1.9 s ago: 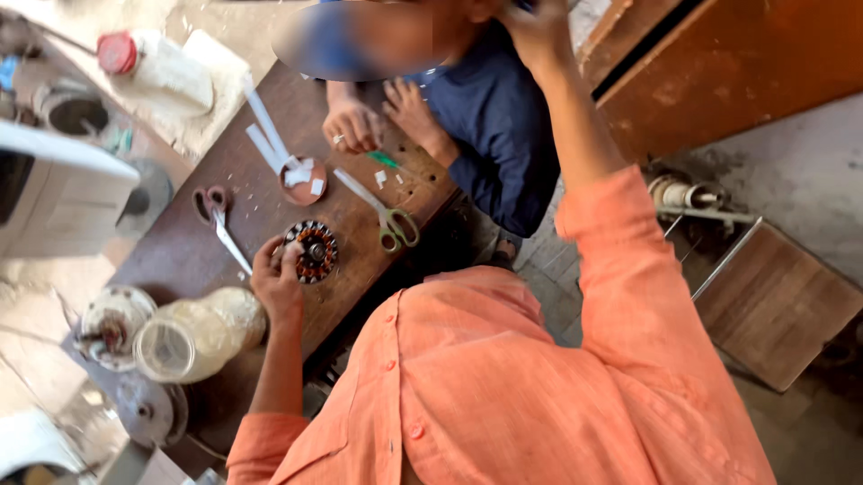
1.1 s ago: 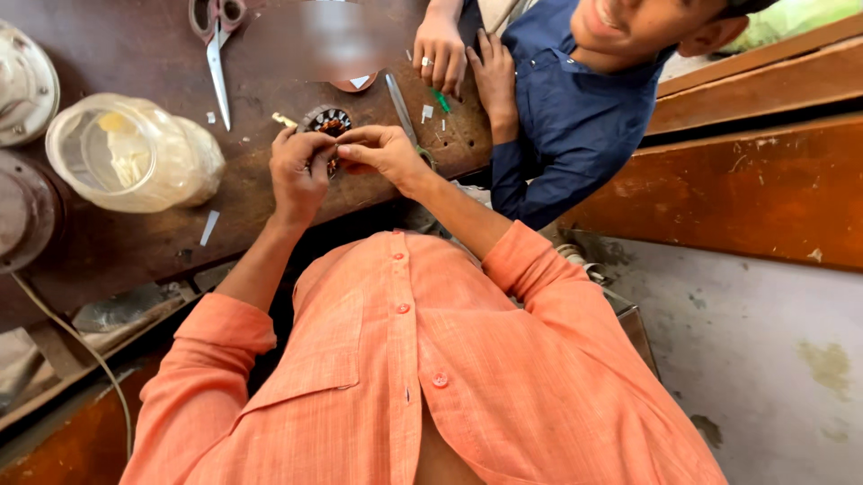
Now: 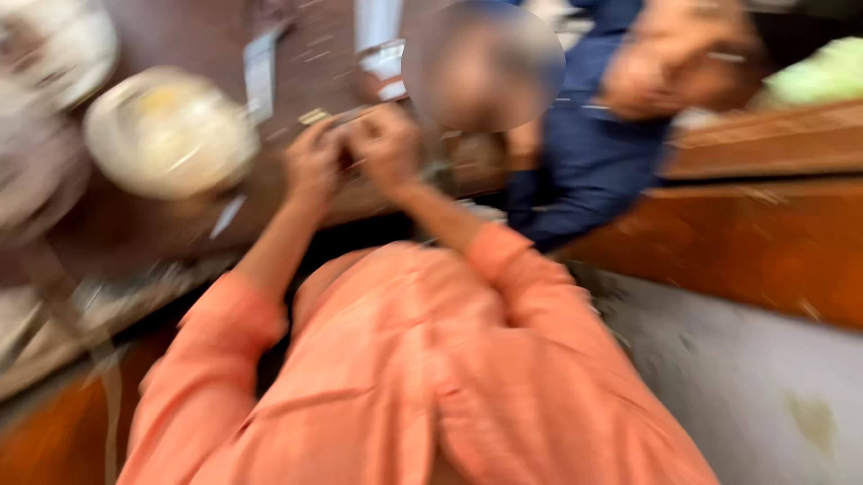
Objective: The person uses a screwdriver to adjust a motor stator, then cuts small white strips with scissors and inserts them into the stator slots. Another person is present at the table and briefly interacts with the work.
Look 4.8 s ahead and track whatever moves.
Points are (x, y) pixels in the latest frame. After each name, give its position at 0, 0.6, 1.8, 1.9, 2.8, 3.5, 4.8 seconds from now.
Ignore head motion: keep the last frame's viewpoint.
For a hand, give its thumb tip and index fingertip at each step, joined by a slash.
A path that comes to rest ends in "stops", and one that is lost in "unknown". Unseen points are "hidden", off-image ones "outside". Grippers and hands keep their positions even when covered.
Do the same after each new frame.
motor stator with copper windings: (352, 140) (349, 141) (368, 169) (368, 168) (368, 157) (346, 143) (351, 157)
green-handled scissors: (432, 143) (432, 143) (432, 143) (432, 143) (432, 143) (432, 143) (371, 163)
small white insulation strip: hidden hidden hidden hidden hidden (375, 91) (356, 120)
left hand: (338, 131)/(340, 118) (334, 131)/(340, 113) (371, 181)/(360, 136) (370, 178)/(363, 139) (359, 166)/(360, 145) (334, 121)/(327, 102) (350, 117)/(350, 107)
right hand: (353, 125)/(361, 127) (355, 132)/(358, 121) (387, 171)/(380, 149) (386, 169)/(380, 148) (377, 161)/(377, 133) (380, 89)/(386, 89) (365, 206)/(376, 139)

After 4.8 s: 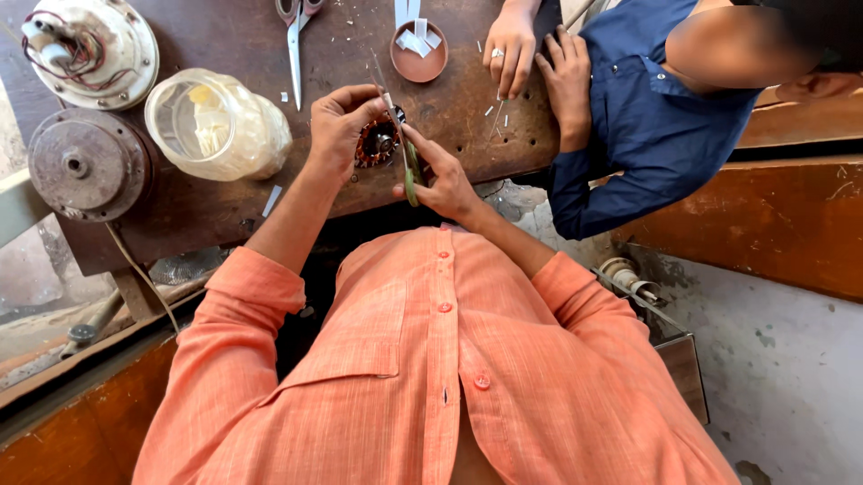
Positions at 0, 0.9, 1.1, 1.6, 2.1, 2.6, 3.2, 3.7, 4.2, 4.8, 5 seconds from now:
motor stator with copper windings: (376, 139) (376, 139) (376, 139) (376, 139) (367, 138) (364, 135) (360, 137) (366, 132) (395, 147) (408, 142) (408, 145)
green-handled scissors: (403, 145) (431, 125) (418, 108) stops
small white insulation strip: (386, 101) (381, 113) (397, 117) (386, 113) (381, 127) hidden hidden hidden hidden hidden hidden
left hand: (379, 99)/(380, 88) (381, 112)/(382, 98) (386, 113)/(389, 104) (375, 108)/(380, 101) (348, 118)/(349, 103) (352, 119)/(360, 105) (353, 119)/(361, 104) (358, 118)/(365, 105) (391, 154)/(391, 144) (398, 159)/(398, 149) (399, 157)/(401, 148)
right hand: (396, 190)/(406, 121) (442, 158)/(434, 129) (406, 144)/(410, 118) (392, 129)/(393, 116) (382, 129)/(386, 125) (367, 119)/(370, 116) (364, 120)/(367, 115) (373, 117)/(375, 99) (411, 149)/(405, 126) (417, 152)/(414, 131) (418, 152)/(416, 129)

